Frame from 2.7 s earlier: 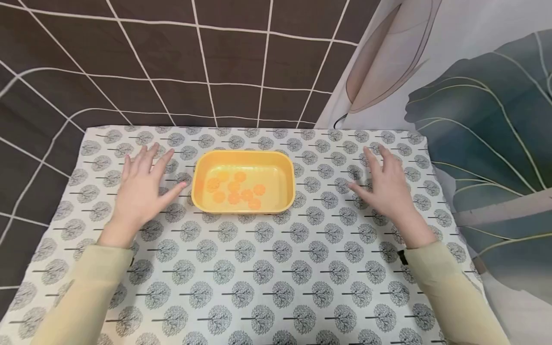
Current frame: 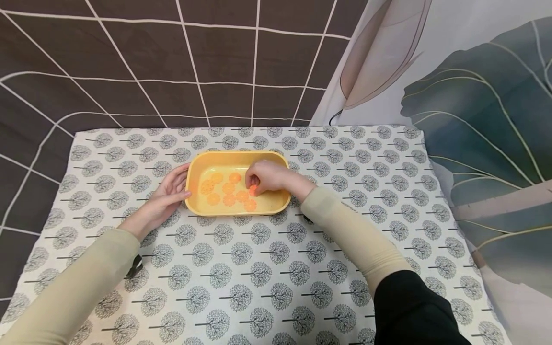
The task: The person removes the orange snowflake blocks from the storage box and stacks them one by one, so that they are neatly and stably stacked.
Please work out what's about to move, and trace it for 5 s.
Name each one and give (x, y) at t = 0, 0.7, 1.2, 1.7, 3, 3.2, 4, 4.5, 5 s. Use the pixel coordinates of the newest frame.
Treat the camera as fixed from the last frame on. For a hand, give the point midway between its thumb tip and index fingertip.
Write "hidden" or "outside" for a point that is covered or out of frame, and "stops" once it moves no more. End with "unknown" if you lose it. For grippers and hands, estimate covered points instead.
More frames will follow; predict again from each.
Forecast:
orange snowflake block: (254, 189) (266, 176) (300, 168) (309, 181) stops
right hand: (254, 191) (268, 172) (304, 164) (313, 178) (306, 173) (298, 169) (255, 188) (251, 199) (251, 206)

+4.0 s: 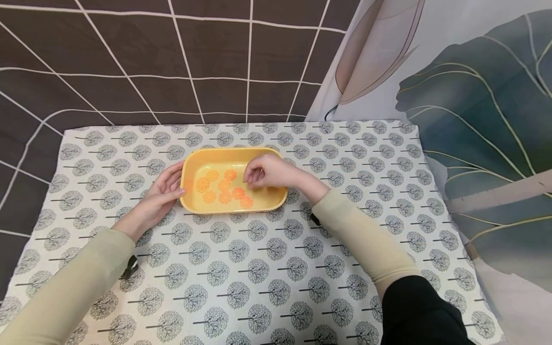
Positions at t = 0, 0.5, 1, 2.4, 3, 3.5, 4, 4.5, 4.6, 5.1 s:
orange snowflake block: (246, 202) (246, 202) (246, 202) (250, 199) (268, 178) (295, 170) (306, 179) stops
right hand: (251, 185) (247, 197) (247, 204) (249, 196) (269, 174) (299, 166) (312, 176) stops

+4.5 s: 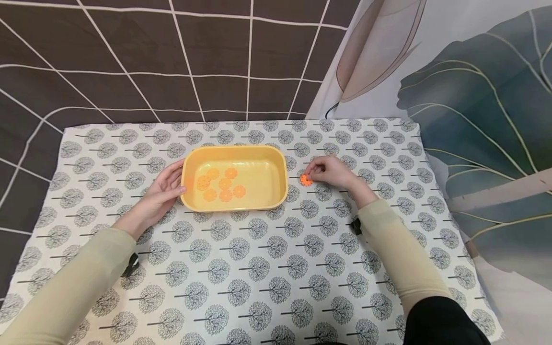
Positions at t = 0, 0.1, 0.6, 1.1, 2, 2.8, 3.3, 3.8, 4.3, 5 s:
right hand: (311, 176) (311, 176) (311, 175) (310, 175) (286, 161) (252, 173) (244, 181) (240, 188) stops

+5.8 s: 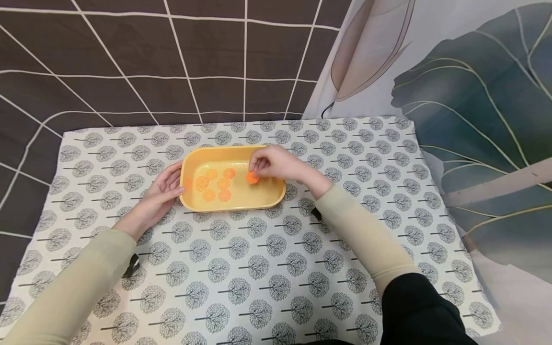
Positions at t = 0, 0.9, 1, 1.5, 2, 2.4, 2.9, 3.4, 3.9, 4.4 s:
orange snowflake block: (252, 177) (299, 166) (301, 169) (304, 176) stops
right hand: (256, 174) (307, 161) (309, 163) (312, 171) (311, 174) (310, 174) (310, 174) (310, 172) (299, 157) (267, 155)

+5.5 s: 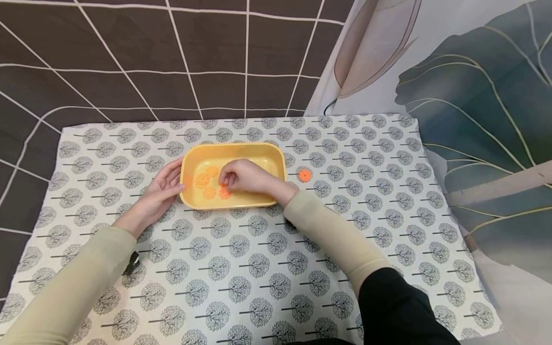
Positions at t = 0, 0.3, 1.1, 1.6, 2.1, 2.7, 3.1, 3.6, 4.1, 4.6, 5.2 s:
orange snowflake block: (224, 193) (224, 193) (225, 193) (228, 194) (241, 183) (273, 162) (297, 160) (305, 170) (305, 174) stops
right hand: (226, 186) (225, 191) (225, 194) (228, 192) (242, 179) (280, 157) (304, 156) (313, 165) (312, 169) stops

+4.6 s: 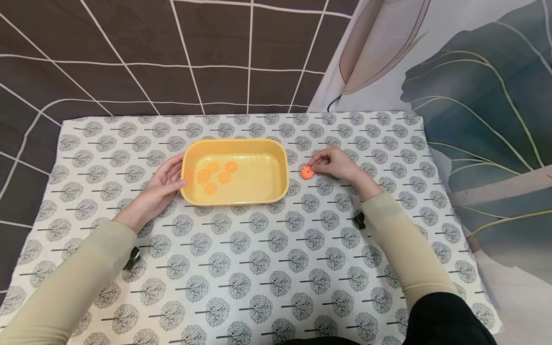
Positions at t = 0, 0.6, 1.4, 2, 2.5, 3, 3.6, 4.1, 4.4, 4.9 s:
right hand: (315, 168) (314, 168) (297, 152) (259, 154) (242, 161) (232, 165) (230, 164) (231, 167) (232, 168) (232, 172)

